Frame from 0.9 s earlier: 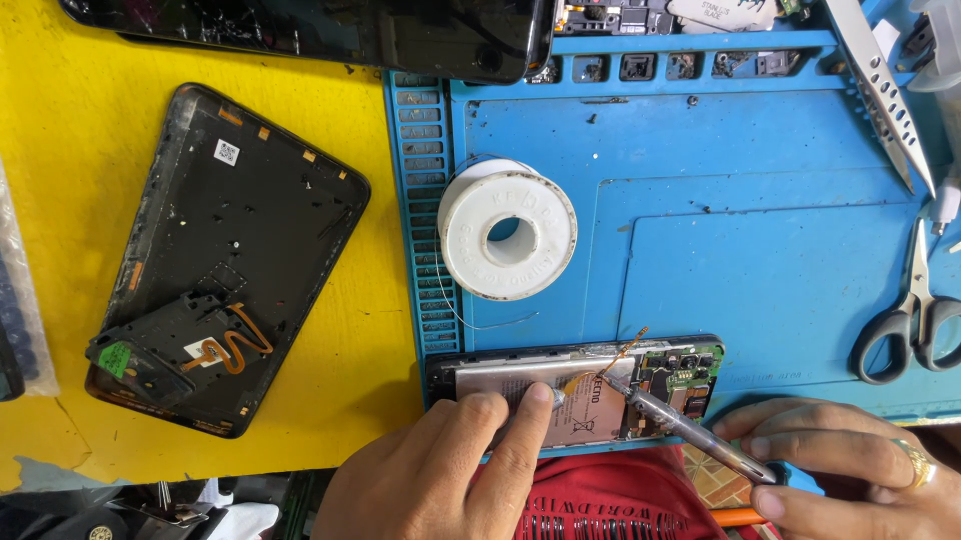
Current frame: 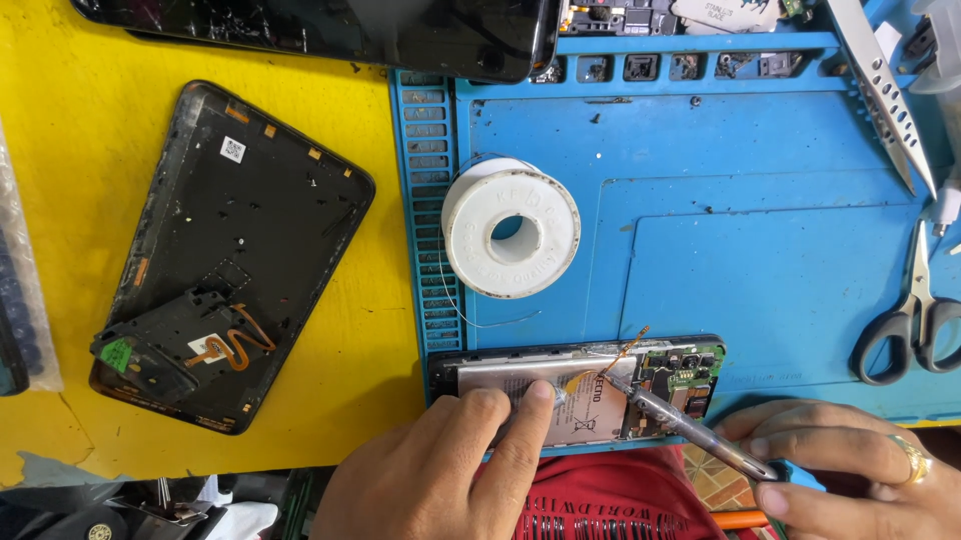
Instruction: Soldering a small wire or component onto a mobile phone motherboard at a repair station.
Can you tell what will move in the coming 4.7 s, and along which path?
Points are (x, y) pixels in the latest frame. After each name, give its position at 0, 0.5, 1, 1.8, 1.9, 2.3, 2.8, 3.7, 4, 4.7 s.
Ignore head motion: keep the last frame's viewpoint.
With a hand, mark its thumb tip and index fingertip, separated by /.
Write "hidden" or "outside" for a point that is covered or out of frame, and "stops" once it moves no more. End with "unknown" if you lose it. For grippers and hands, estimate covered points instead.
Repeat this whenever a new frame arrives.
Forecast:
left hand: (529, 437)/(538, 382) (525, 439)/(538, 381) (517, 433)/(541, 382) (511, 429)/(540, 381) (517, 433)/(540, 380) stops

